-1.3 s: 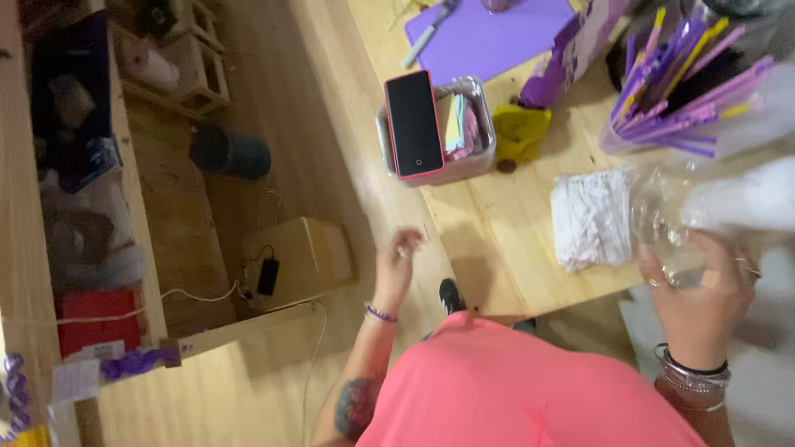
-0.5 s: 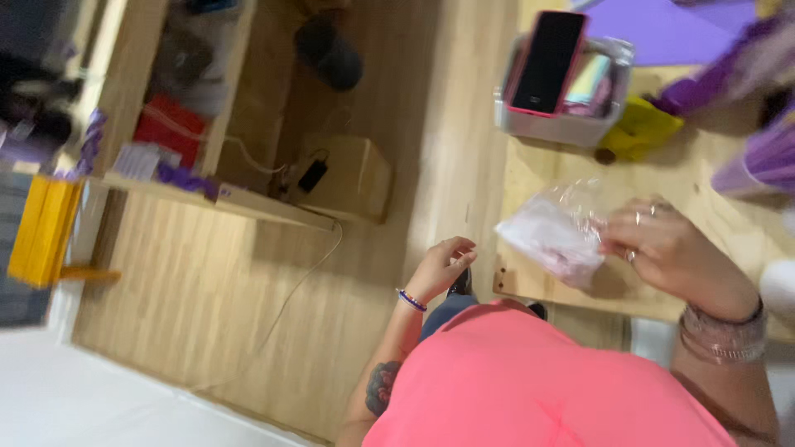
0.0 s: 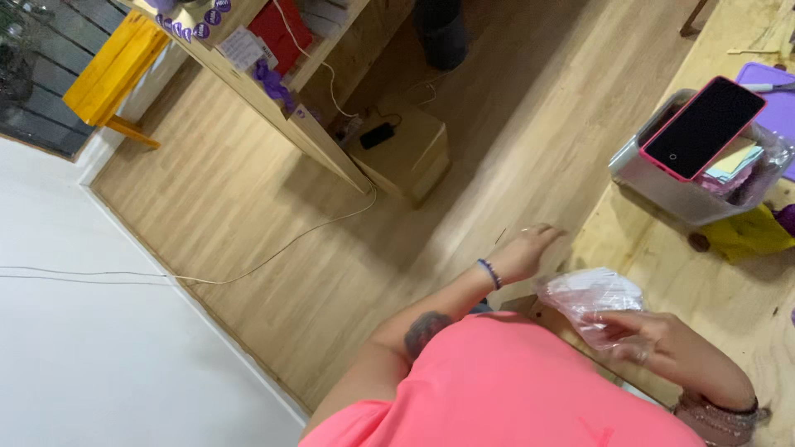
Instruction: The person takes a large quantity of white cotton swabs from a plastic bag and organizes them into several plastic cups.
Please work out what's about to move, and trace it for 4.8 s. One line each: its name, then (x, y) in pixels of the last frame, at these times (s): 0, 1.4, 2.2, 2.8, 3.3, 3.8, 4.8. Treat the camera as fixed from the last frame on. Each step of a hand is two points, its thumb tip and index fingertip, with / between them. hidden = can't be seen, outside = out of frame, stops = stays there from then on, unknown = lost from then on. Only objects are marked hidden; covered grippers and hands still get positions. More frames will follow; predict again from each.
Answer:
clear plastic bag of white swabs: (593, 302) (585, 312) (590, 310) (589, 307) (620, 309) (644, 294) (644, 294)
bunch of white swabs: hidden hidden hidden hidden (658, 357) (724, 403) (668, 393)
left hand: (529, 253)/(568, 233) (598, 265)/(611, 298) (568, 255)/(592, 288) (587, 277)/(587, 282) (609, 266)/(615, 273) (661, 408)/(739, 351) (661, 400)/(666, 391)
right hand: (610, 348)/(588, 318) (581, 349)/(587, 313) (553, 318)/(555, 310) (605, 340)/(602, 341) (670, 381)/(668, 368) (694, 389)/(696, 380) (778, 422)/(698, 374)

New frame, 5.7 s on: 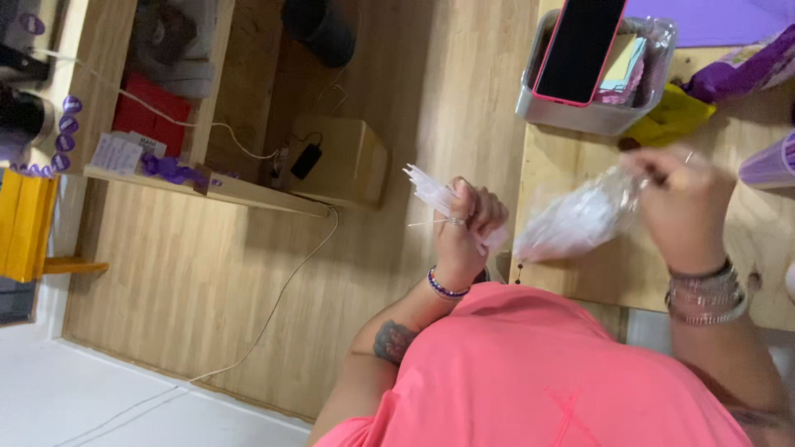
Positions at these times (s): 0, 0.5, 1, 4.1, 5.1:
clear plastic bag of white swabs: (579, 217) (633, 180) stops
bunch of white swabs: (450, 205) (522, 213) (554, 314) (623, 261) (625, 272)
left hand: (468, 186)/(471, 210) (546, 210)/(535, 232) (591, 320)/(594, 328) (654, 275)/(628, 288) (650, 320)/(671, 280)
right hand: (640, 164)/(631, 160) (688, 190)/(720, 178) (575, 320)/(573, 281) unknown

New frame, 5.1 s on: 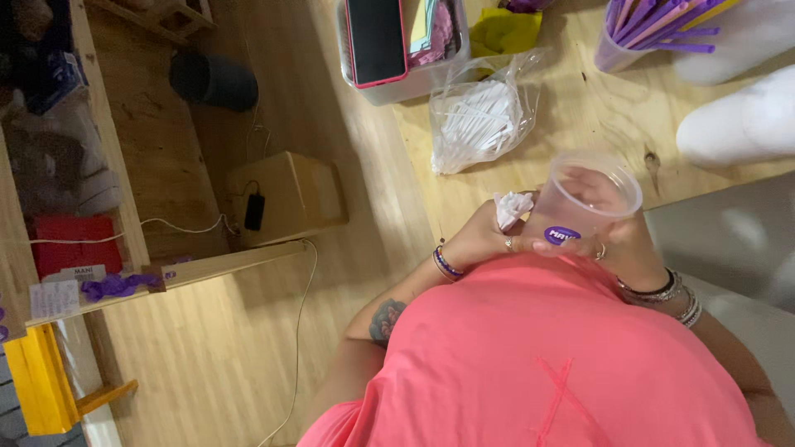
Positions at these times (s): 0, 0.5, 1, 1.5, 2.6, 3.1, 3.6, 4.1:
bunch of white swabs: (512, 209) (492, 204) (493, 209) (501, 207) (497, 204) (494, 203) stops
clear plastic cup with purple sticker: (584, 202) (582, 107) (575, 105) stops
single white swab: hidden hidden hidden hidden (524, 202) (544, 186) hidden hidden
left hand: (546, 246)/(556, 196) (518, 209)/(511, 218) (510, 220)/(524, 249) (520, 218)/(514, 224) (513, 218)/(515, 222) (513, 212)/(511, 215) (507, 208)/(505, 212) (513, 210)/(511, 218)
right hand: (590, 228)/(569, 173) (551, 139)/(590, 86) (566, 193)/(568, 191) (531, 204)/(540, 215) (524, 210)/(527, 212) (529, 196)/(532, 202) (545, 157)/(525, 177) (510, 202)/(520, 208)

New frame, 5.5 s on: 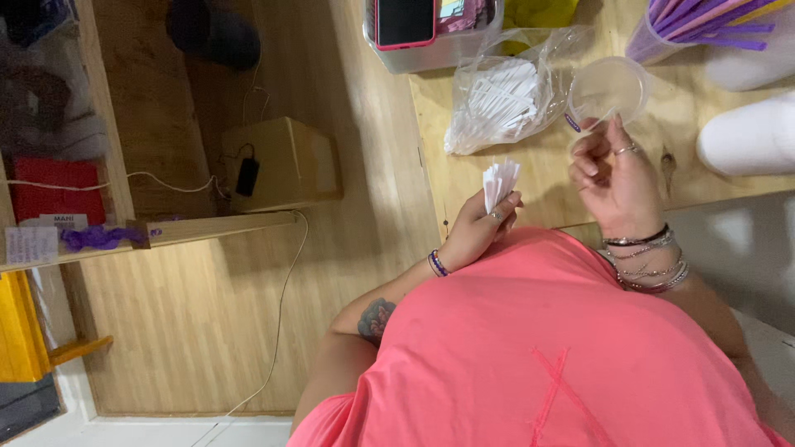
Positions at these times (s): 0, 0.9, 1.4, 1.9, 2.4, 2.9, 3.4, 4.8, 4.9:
bunch of white swabs: (499, 186) (509, 187) (500, 184) (501, 189) (478, 209) (476, 209) (510, 184) stops
single white swab: hidden (538, 179) (587, 125) (611, 103) stops
left hand: (514, 195)/(519, 204) (521, 200)/(520, 197) (513, 194)/(515, 200) (513, 201)/(517, 204) (486, 222)/(491, 232) (486, 219)/(490, 226) (522, 196)/(524, 198) stops
right hand: (607, 120)/(581, 126) (528, 185)/(535, 191) (576, 130)/(566, 148) (516, 192)/(521, 199) (533, 183)/(530, 196) (515, 187)/(504, 199) (531, 190)/(536, 195) (534, 173)/(528, 175) (520, 189)/(529, 184)

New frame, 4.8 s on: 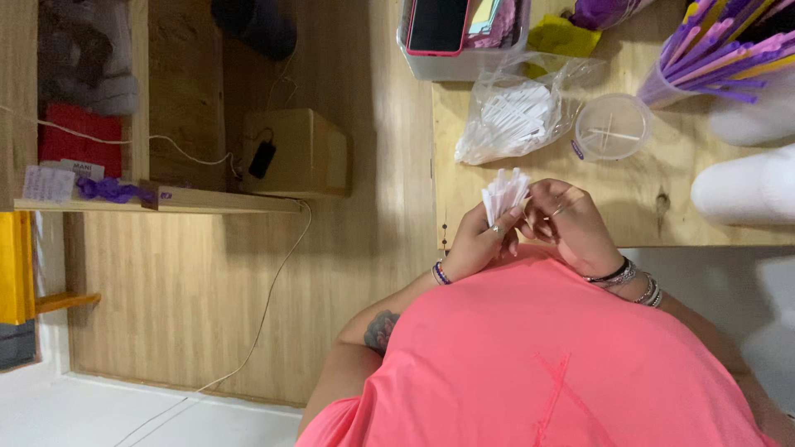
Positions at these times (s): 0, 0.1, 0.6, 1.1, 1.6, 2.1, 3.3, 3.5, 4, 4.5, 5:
single white swab: hidden hidden hidden hidden hidden hidden hidden (546, 184) (552, 187) (579, 176) hidden
left hand: (518, 208)/(521, 214) (521, 210)/(523, 216) (525, 203)/(532, 209) (522, 204)/(531, 210) (530, 207)/(538, 210) (521, 203)/(528, 209) (525, 203)/(530, 206) (531, 206)/(531, 205) (523, 208)/(526, 211) (526, 212)/(528, 218) (519, 207)/(528, 208)
right hand: (532, 189)/(527, 190) (518, 202)/(527, 198) (545, 186)/(550, 199) (577, 179)/(544, 188) (534, 195)/(542, 202) (604, 146)/(582, 156) (535, 190)/(543, 195) (521, 193)/(533, 200) (535, 198)/(536, 207) (578, 198)/(568, 196) (597, 170)/(574, 169)

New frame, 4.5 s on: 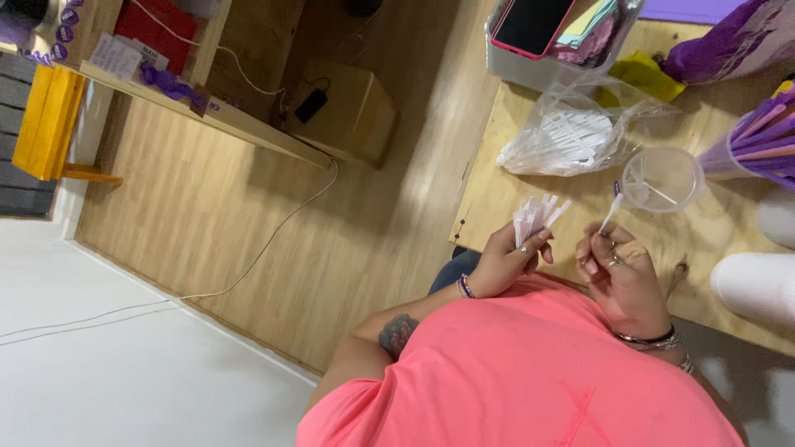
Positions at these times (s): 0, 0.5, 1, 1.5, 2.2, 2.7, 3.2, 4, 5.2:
single white swab: hidden hidden (578, 213) (628, 195) hidden hidden hidden hidden hidden
left hand: (546, 232)/(546, 239) (541, 226)/(549, 231) (551, 230)/(553, 232) (548, 222)/(551, 226) (551, 223)/(557, 227) (552, 221)/(556, 228) (550, 222)/(554, 229) (553, 223)/(558, 229) (553, 222)/(560, 234)
right hand: (601, 236)/(592, 232) (629, 216)/(607, 208) (563, 221)/(564, 230) (625, 194)/(613, 203) (568, 215)/(572, 225) (565, 208)/(564, 213) (583, 211)/(583, 219) (567, 213)/(569, 221) (576, 210)/(580, 224)

